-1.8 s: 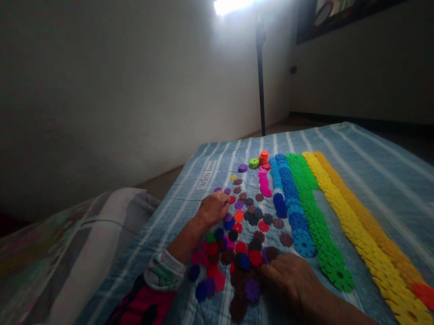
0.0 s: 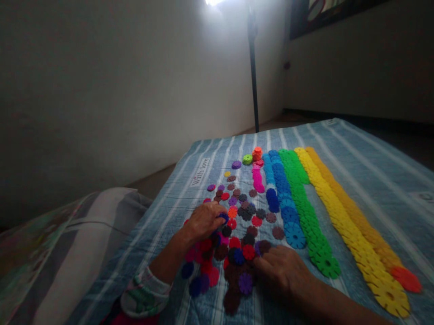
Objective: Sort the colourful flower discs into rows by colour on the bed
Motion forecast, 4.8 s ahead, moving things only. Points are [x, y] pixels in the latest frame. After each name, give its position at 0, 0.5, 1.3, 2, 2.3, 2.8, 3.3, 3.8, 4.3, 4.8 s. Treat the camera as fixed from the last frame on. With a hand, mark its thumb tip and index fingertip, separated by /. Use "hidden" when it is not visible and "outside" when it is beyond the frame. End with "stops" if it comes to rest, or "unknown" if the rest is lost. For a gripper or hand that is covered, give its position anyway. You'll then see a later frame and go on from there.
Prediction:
dark blue flower disc: [224, 218] [247, 214] [269, 215] [260, 211] [256, 209] [250, 207] [250, 207] [252, 206] [277, 209] [276, 209]
left hand: [222, 221]/[225, 218] [246, 209]/[248, 209] [273, 219]/[270, 219] [276, 241]/[279, 245] [253, 218]/[256, 223] [244, 210]/[243, 211] [247, 209]/[245, 207] [249, 206]/[250, 204] [274, 207]/[275, 209] [273, 208]/[273, 209]
right hand: [261, 267]/[259, 278] [257, 268]/[260, 275] [257, 267]/[261, 276] [255, 269]/[247, 267] [256, 268]/[261, 278] [258, 269]/[258, 277] [258, 269]/[259, 276] [257, 269]/[258, 275] [255, 268]/[259, 276] [256, 268]/[260, 278]

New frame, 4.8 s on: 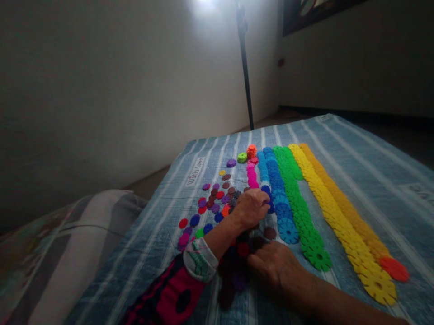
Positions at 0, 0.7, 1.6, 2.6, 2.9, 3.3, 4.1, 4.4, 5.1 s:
dark blue flower disc: [218, 218] [219, 219] [255, 214] [270, 211] [270, 211] [270, 211] [270, 211] hidden hidden
dark blue flower disc: [232, 254] [232, 254] [232, 254] [232, 254] [232, 254] [233, 256] [253, 224] [270, 210] [270, 212]
left hand: [267, 206]/[267, 206] [216, 220]/[219, 218] [250, 211]/[251, 215] [226, 220]/[229, 223] [223, 241]/[225, 242] [232, 259]/[234, 256] [249, 222]/[248, 227] [268, 211]/[268, 214] [262, 209]/[265, 206]

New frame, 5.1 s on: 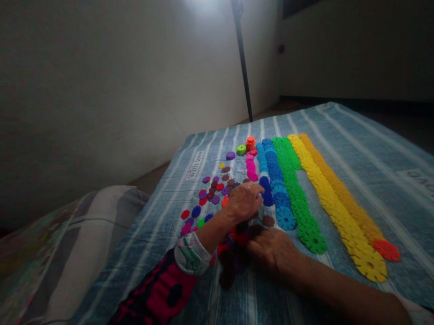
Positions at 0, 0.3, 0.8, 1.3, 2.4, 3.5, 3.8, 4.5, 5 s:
dark blue flower disc: [209, 218] [207, 219] [206, 221] [218, 213] [265, 192] [269, 204] [269, 204] hidden hidden
dark blue flower disc: hidden [211, 228] [211, 228] [211, 228] hidden [210, 225] [210, 225] [266, 202] [269, 204]
left hand: [260, 199]/[263, 196] [220, 208]/[222, 211] [206, 221]/[208, 219] [218, 212]/[218, 213] [261, 193]/[265, 190] [208, 230]/[211, 226] [205, 226]/[212, 227] [261, 202]/[266, 204] [257, 194]/[261, 193]

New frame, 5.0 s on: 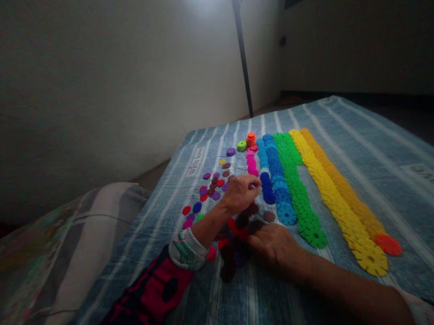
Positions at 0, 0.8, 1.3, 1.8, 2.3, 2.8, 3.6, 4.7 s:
dark blue flower disc: [197, 208] [198, 206] [198, 206] [267, 196] [271, 201] [271, 201] [271, 201] hidden
dark blue flower disc: [188, 251] [188, 251] [188, 251] [188, 251] [188, 251] [188, 251] [190, 251] [270, 199]
left hand: [257, 189]/[262, 189] [198, 211]/[200, 206] [198, 206]/[203, 205] [261, 199]/[270, 197] [263, 196]/[271, 195] [205, 221]/[209, 226] [187, 255]/[186, 253] [263, 197]/[268, 196]

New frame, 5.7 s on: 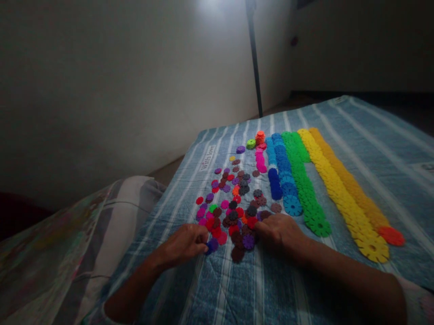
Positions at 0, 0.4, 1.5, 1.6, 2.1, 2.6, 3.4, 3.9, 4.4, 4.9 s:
dark blue flower disc: [209, 247] [253, 210] [277, 199] stops
left hand: [205, 248]/[201, 250] [254, 206]/[254, 209] [217, 180]/[218, 184] [209, 183]/[211, 184] [211, 185]/[213, 186] [212, 186]/[215, 186] [215, 189]/[213, 186] [214, 186]/[214, 183] stops
right hand: [259, 230]/[260, 236] [258, 230]/[257, 232] [257, 231]/[257, 235] [258, 231]/[258, 236] [261, 230]/[260, 238] [261, 229]/[260, 238] [256, 234]/[255, 234] [264, 221]/[263, 223] [263, 224]/[262, 221] [257, 234]/[248, 225]

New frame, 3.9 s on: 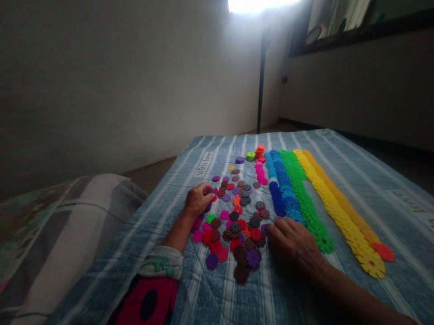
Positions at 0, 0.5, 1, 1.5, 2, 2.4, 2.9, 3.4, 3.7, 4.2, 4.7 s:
right hand: [272, 234]/[269, 237] [269, 238]/[267, 235] [265, 249]/[253, 238] [260, 257]/[250, 252] [253, 274]/[251, 276] [251, 271]/[246, 249] [251, 274]/[247, 251] [250, 270]/[244, 257] [251, 268]/[244, 255] [252, 269]/[245, 253] [252, 268]/[246, 251]

